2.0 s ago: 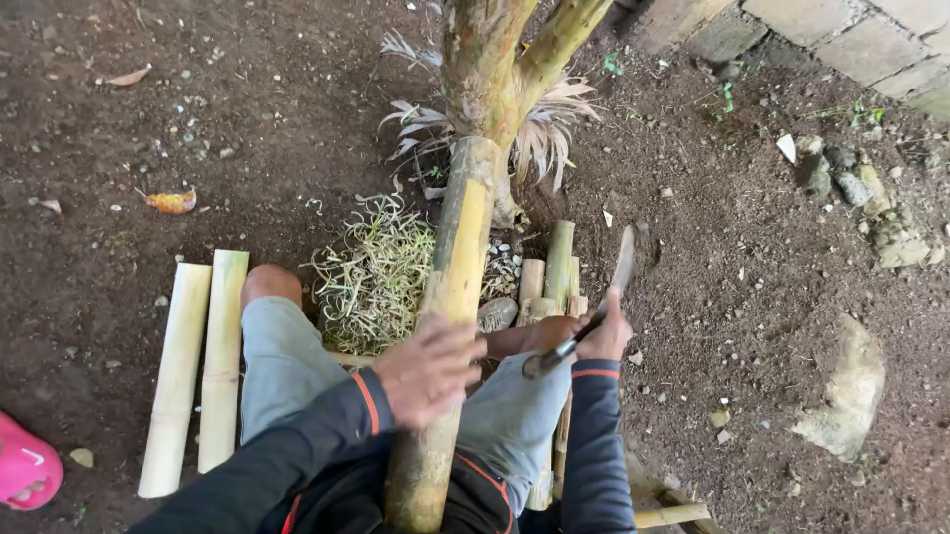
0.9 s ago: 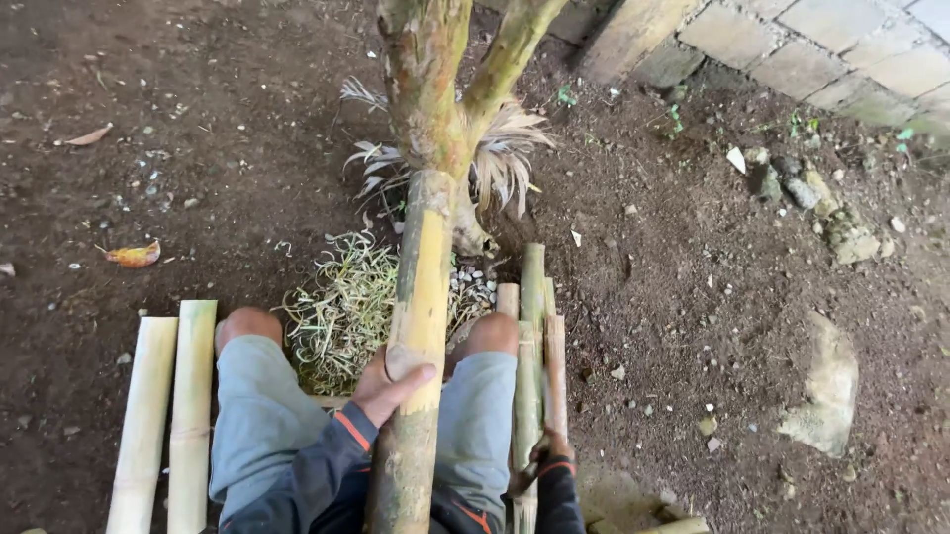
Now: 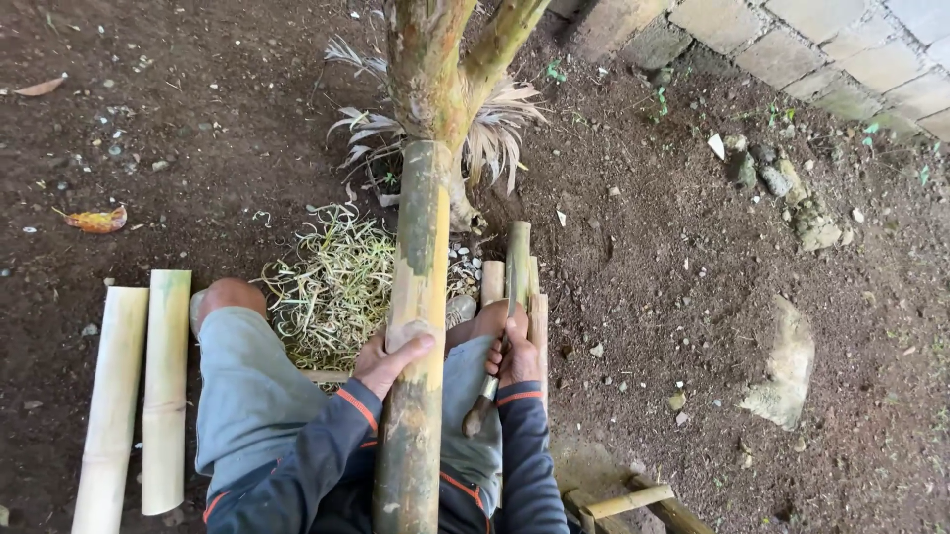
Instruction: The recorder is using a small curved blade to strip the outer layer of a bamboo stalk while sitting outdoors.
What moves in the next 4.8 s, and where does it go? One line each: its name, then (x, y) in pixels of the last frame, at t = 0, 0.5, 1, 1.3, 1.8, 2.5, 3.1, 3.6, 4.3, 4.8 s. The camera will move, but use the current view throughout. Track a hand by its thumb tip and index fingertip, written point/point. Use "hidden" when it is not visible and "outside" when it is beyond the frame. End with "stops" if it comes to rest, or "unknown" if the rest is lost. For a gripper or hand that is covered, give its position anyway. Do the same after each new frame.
curved blade with dark handle: (505, 334) (501, 316) (495, 257) (483, 218) (480, 193) (476, 196) (479, 247) (478, 232) (478, 183) (475, 186)
left hand: (424, 340)/(418, 325) (422, 342)/(421, 329) (391, 304)/(373, 273) (425, 197)/(428, 182) (423, 180)/(420, 172) (423, 185)/(419, 174) (417, 247)/(414, 241) (415, 231)/(414, 236) (421, 176)/(418, 169) (415, 177)/(412, 171)
right hand: (513, 318)/(504, 334) (505, 320)/(503, 337) (495, 264)/(498, 283) (475, 223)/(499, 249) (467, 198)/(494, 199) (464, 200)/(492, 203) (464, 254)/(493, 246) (461, 244)/(485, 240) (468, 193)/(497, 202) (464, 194)/(495, 201)

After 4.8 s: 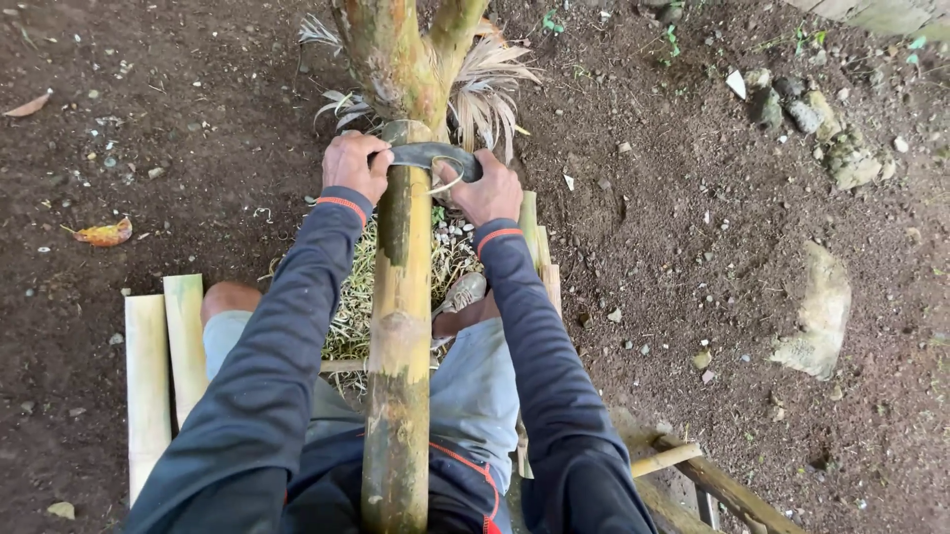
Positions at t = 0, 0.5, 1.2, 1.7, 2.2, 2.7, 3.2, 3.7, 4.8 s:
curved blade with dark handle: (450, 157) (450, 196) (447, 163) (440, 152) (437, 148) (454, 220) (452, 229) (445, 136) (443, 199)
left hand: (388, 154)/(384, 148) (384, 202)/(381, 198) (385, 169)/(381, 163) (380, 156)/(376, 149) (381, 157)/(372, 148) (397, 235)/(389, 228) (389, 245)/(384, 239) (390, 149)/(383, 141) (385, 213)/(380, 205)
right hand: (437, 168)/(472, 171) (435, 208)/(469, 207) (429, 177)/(464, 158) (429, 161)/(461, 141) (426, 161)/(457, 140) (446, 235)/(476, 207) (439, 242)/(464, 220) (435, 148)/(465, 131) (431, 210)/(465, 189)

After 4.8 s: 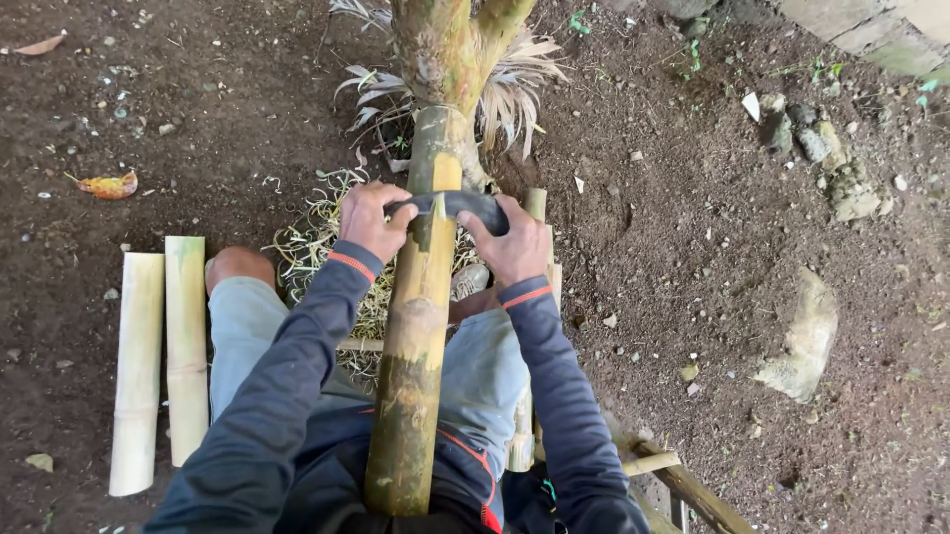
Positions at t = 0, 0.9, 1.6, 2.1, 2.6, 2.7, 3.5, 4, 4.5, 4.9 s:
thick partly peeled bamboo stalk: (417, 307) (417, 307) (427, 302) (441, 316) stops
curved blade with dark handle: (473, 205) (483, 249) (500, 260) (494, 176) (493, 169) (495, 179) (492, 160) (488, 248) (497, 208) (498, 170)
left hand: (411, 211)/(407, 202) (363, 275)/(388, 270) (431, 324)/(423, 301) (439, 152)/(437, 133) (439, 151)/(436, 150) (441, 158)/(438, 158) (437, 137)/(433, 137) (431, 243)/(429, 234) (444, 191)/(435, 192) (446, 149)/(443, 147)
right hand: (462, 216)/(497, 197) (472, 266)/(490, 249) (501, 273)/(510, 272) (485, 183)/(508, 188) (480, 179)/(512, 171) (478, 189)/(508, 180) (477, 168)/(506, 163) (473, 263)/(497, 249) (482, 217)/(509, 209) (485, 175)/(514, 170)

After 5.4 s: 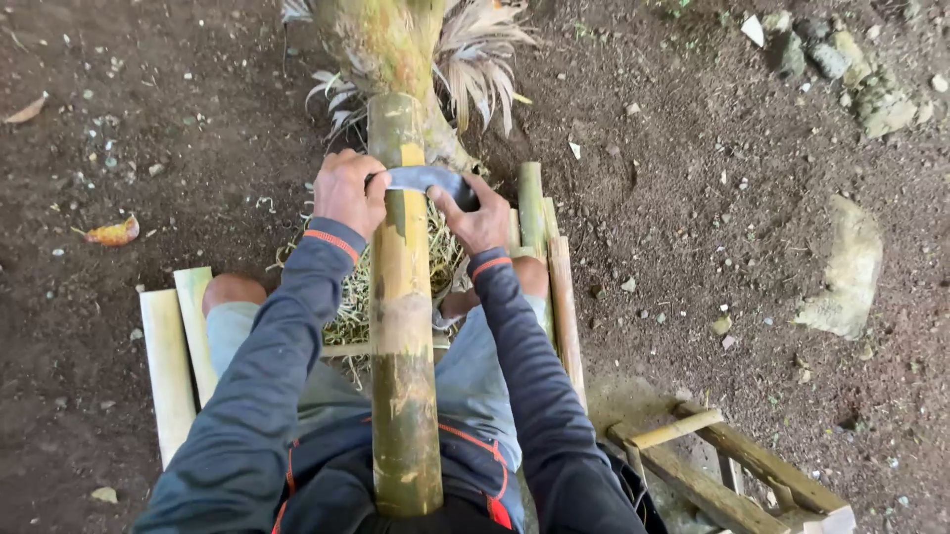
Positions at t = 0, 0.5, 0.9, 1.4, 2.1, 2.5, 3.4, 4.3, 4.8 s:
curved blade with dark handle: (447, 181) (451, 228) (454, 271) (443, 167) (444, 195) (450, 243) (437, 141) (435, 188) (425, 145)
left hand: (384, 174)/(379, 174) (382, 233)/(379, 233) (387, 273)/(386, 276) (379, 172)/(374, 167) (378, 200)/(372, 195) (379, 264)/(374, 262) (377, 143)/(371, 136) (369, 202)/(365, 200) (366, 154)/(360, 149)
right hand: (431, 192)/(461, 178) (431, 239)/(457, 222) (441, 277)/(462, 256) (426, 180)/(458, 162) (428, 207)/(459, 190) (433, 266)/(456, 240) (422, 149)/(455, 140) (417, 201)/(450, 178) (408, 157)/(443, 142)

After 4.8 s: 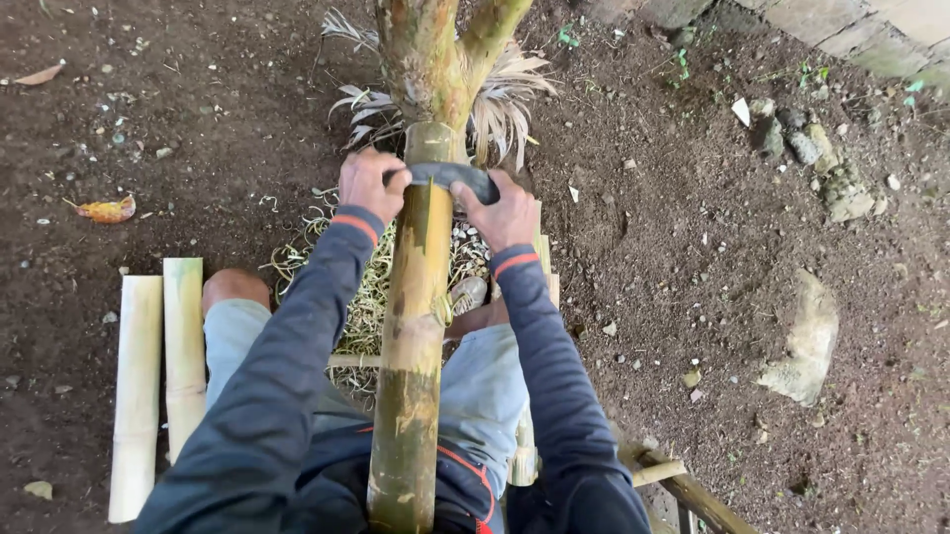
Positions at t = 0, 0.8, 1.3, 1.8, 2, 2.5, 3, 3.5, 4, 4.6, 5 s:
curved blade with dark handle: (466, 177) (465, 167) (465, 158) (464, 243) (465, 274) (456, 152) (459, 210) (457, 221) (459, 155) (454, 244) (460, 182)
left hand: (405, 176)/(400, 171) (406, 172)/(400, 165) (407, 161)/(401, 152) (396, 253)/(391, 251) (395, 302)/(389, 298) (400, 164)/(393, 153) (395, 222)/(389, 216) (393, 237)/(389, 238) (403, 167)/(396, 158) (388, 265)/(381, 267) (399, 196)/(394, 195)
right hand: (453, 187)/(485, 177) (453, 179)/(485, 166) (452, 169)/(484, 162) (449, 252)/(480, 233) (449, 287)/(476, 266) (443, 164)/(477, 151) (440, 220)/(476, 203) (439, 231)/(471, 213) (445, 167)/(478, 153) (437, 258)/(468, 238) (441, 195)/(473, 177)

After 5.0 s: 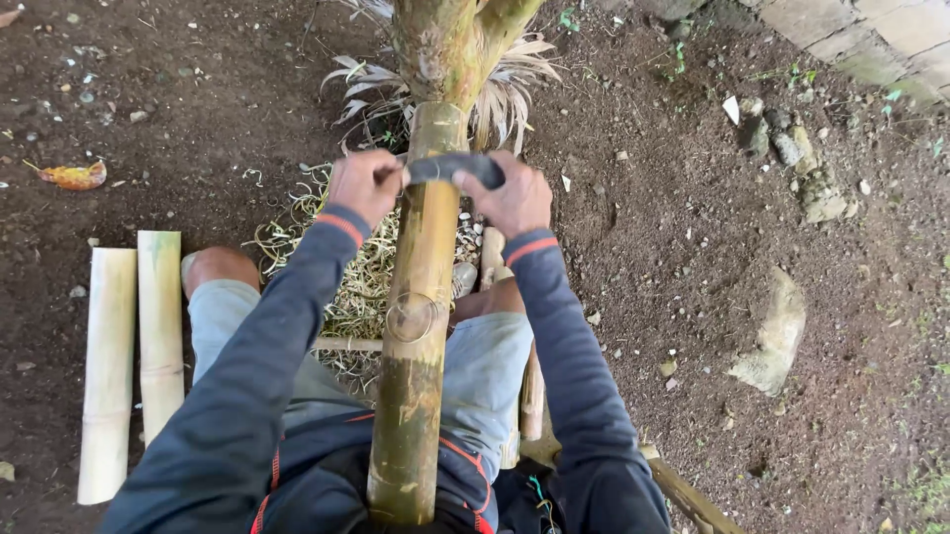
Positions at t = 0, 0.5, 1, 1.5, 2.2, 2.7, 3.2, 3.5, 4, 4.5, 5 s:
thick partly peeled bamboo stalk: (417, 310) (417, 310) (417, 310) (429, 299) (436, 307) (444, 310) stops
curved blade with dark handle: (471, 166) (477, 166) (473, 270) (522, 222) (562, 194) (577, 171) (511, 166) (506, 170) (506, 166) (502, 210) (494, 177)
left hand: (405, 176)/(400, 175) (411, 169)/(404, 165) (409, 305)/(404, 315) (414, 275)/(445, 279) (441, 284)/(416, 255) (401, 238)/(392, 220) (441, 138)/(440, 131) (441, 144)/(441, 140) (443, 143)/(437, 139) (434, 205)/(430, 205) (431, 164)/(429, 164)
right hand: (453, 178)/(484, 161) (462, 176)/(495, 163) (478, 277)/(486, 254) (522, 234)/(543, 236) (565, 211)/(567, 214) (570, 182)/(591, 189) (503, 173)/(523, 176) (499, 177)/(521, 165) (491, 173)/(519, 165) (491, 226)/(514, 212) (483, 188)/(499, 179)

